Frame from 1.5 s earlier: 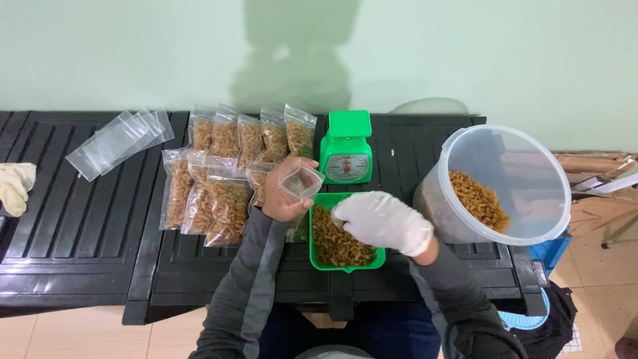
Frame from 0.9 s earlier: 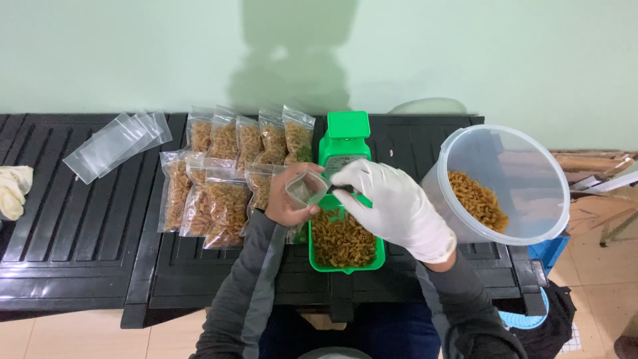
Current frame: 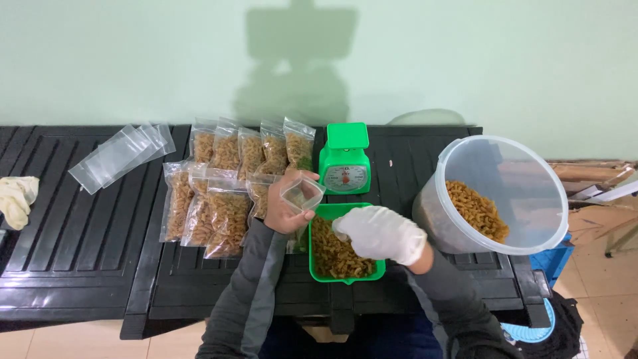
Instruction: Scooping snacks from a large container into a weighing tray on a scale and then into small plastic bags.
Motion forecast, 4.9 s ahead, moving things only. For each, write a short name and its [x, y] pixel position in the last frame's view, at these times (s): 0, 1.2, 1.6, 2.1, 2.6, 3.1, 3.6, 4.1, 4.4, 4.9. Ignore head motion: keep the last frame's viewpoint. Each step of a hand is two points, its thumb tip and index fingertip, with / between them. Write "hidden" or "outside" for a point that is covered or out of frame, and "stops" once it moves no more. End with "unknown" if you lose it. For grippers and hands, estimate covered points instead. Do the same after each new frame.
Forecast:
small metal spoon: [341, 236] hidden [333, 234] [323, 198] [332, 212] [339, 224] [345, 233] [319, 205] [346, 224] [345, 208]
left hand: [312, 213]/[301, 169] [306, 212]/[299, 167] [310, 212]/[302, 170] [323, 218]/[321, 179] [310, 215]/[303, 172] [311, 214]/[304, 172] [315, 215]/[309, 174] [324, 222]/[319, 182] [310, 216]/[305, 177] [312, 216]/[306, 175]
right hand: [352, 240]/[349, 242] [328, 239]/[331, 235] [343, 237]/[340, 227] [324, 197]/[321, 195] [347, 242]/[344, 239] [344, 234]/[341, 228] [345, 242]/[351, 237] [320, 202]/[313, 198] [347, 229]/[348, 227] [335, 243]/[326, 240]

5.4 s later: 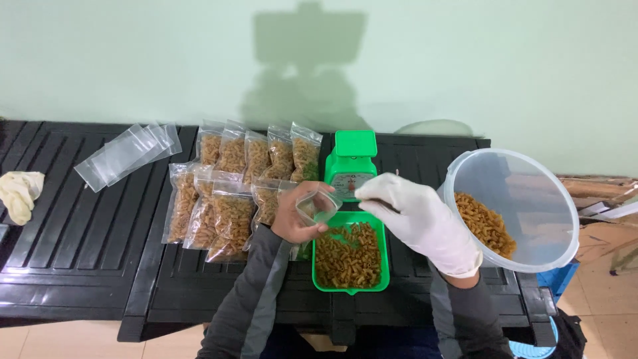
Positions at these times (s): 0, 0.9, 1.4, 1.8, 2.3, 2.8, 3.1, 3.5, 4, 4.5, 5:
small metal spoon: [351, 199] hidden hidden [358, 230] [328, 208] [337, 222] [342, 229] [348, 239] [338, 209] [335, 231] [332, 246]
left hand: [328, 226]/[327, 187] [321, 221]/[315, 181] [322, 223]/[318, 184] [324, 224]/[326, 188] [329, 226]/[328, 190] [320, 224]/[311, 182] [318, 222]/[313, 180] [322, 224]/[321, 186] [322, 223]/[325, 187] [318, 224]/[314, 183] [319, 223]/[316, 186]
right hand: [364, 205]/[354, 200] [342, 264]/[330, 236] [338, 245]/[333, 239] [351, 230]/[341, 223] [336, 212]/[329, 208] [329, 238]/[330, 236] [322, 241]/[321, 232] [346, 243]/[342, 240] [343, 210]/[339, 208] [333, 249]/[326, 240] [342, 254]/[343, 247]

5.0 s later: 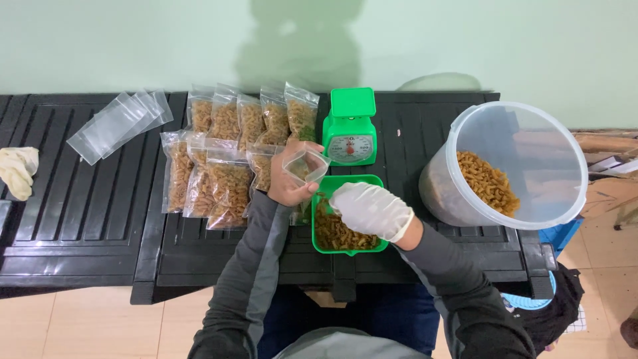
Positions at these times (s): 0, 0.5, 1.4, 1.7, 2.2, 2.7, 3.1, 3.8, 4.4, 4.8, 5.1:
small metal spoon: [332, 209] [319, 168] [333, 205] [337, 215] [321, 178] hidden hidden [354, 182] [345, 194] [339, 203] [321, 165]
right hand: [342, 217]/[343, 210] [323, 165]/[318, 159] [348, 215]/[345, 208] [340, 217]/[341, 216] [329, 178]/[328, 181] [318, 210]/[318, 208] [353, 210]/[343, 208] [347, 187]/[351, 178] [345, 216]/[344, 210] [345, 205]/[344, 206] [320, 164]/[314, 158]

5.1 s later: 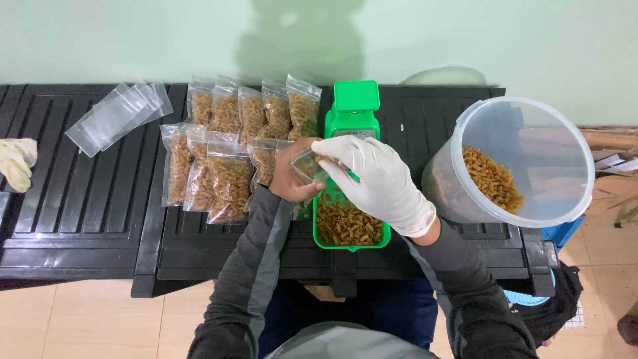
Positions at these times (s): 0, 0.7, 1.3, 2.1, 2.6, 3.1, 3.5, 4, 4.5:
small metal spoon: [323, 160] [338, 177] [351, 191] [343, 202] [340, 207] [309, 170] hidden hidden hidden
right hand: [322, 159]/[316, 152] [340, 215]/[333, 205] [345, 197]/[344, 192] [337, 219]/[327, 212] [348, 209]/[344, 203] [325, 170]/[305, 155] [351, 193]/[355, 186] [324, 212]/[322, 207] [343, 191]/[333, 186]

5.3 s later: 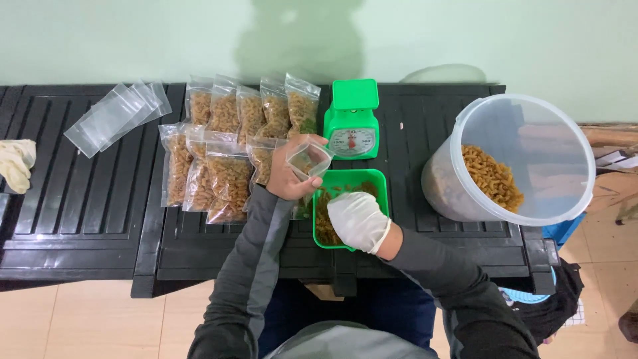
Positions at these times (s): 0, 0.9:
right hand: [337, 216]/[340, 216] [323, 168]/[314, 156]

